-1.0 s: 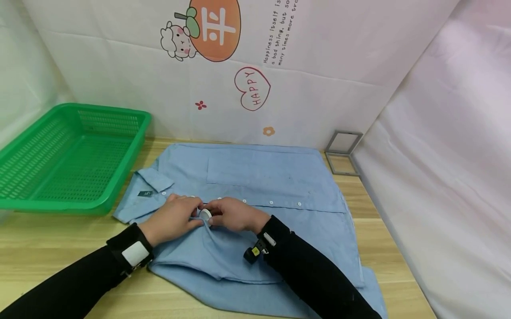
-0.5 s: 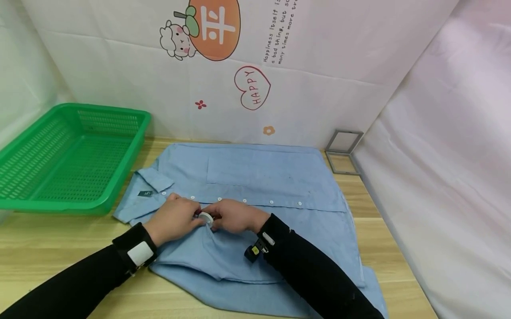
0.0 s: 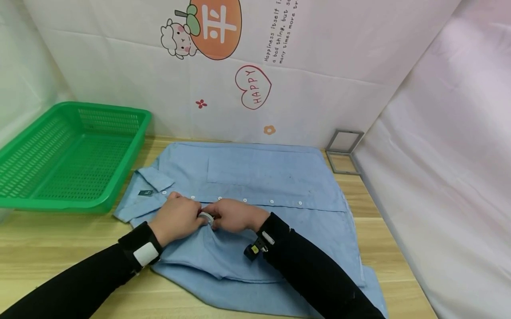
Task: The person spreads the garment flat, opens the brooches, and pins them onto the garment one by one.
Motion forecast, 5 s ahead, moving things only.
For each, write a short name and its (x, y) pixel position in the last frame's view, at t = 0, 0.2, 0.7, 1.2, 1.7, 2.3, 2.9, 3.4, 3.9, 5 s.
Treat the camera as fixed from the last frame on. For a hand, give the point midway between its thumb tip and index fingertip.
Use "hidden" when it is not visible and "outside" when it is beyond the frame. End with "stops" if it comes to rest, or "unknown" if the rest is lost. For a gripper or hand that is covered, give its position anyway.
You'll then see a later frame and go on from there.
round red and white brooch: (206, 218) (205, 221) (196, 230) stops
left hand: (205, 222) (203, 225) (197, 232) (194, 234) (182, 215) (174, 216) (169, 197) (171, 209) (168, 207) (174, 265)
right hand: (209, 222) (207, 222) (200, 232) (204, 230) (231, 217) (309, 209) (325, 216) (329, 213) (328, 214) (350, 275)

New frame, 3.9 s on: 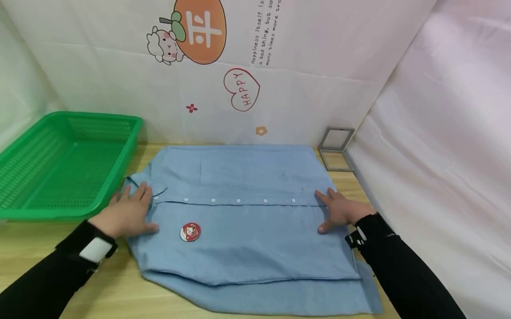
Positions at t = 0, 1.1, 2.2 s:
left hand: (161, 211) (167, 268) unknown
right hand: (321, 212) (343, 271) unknown

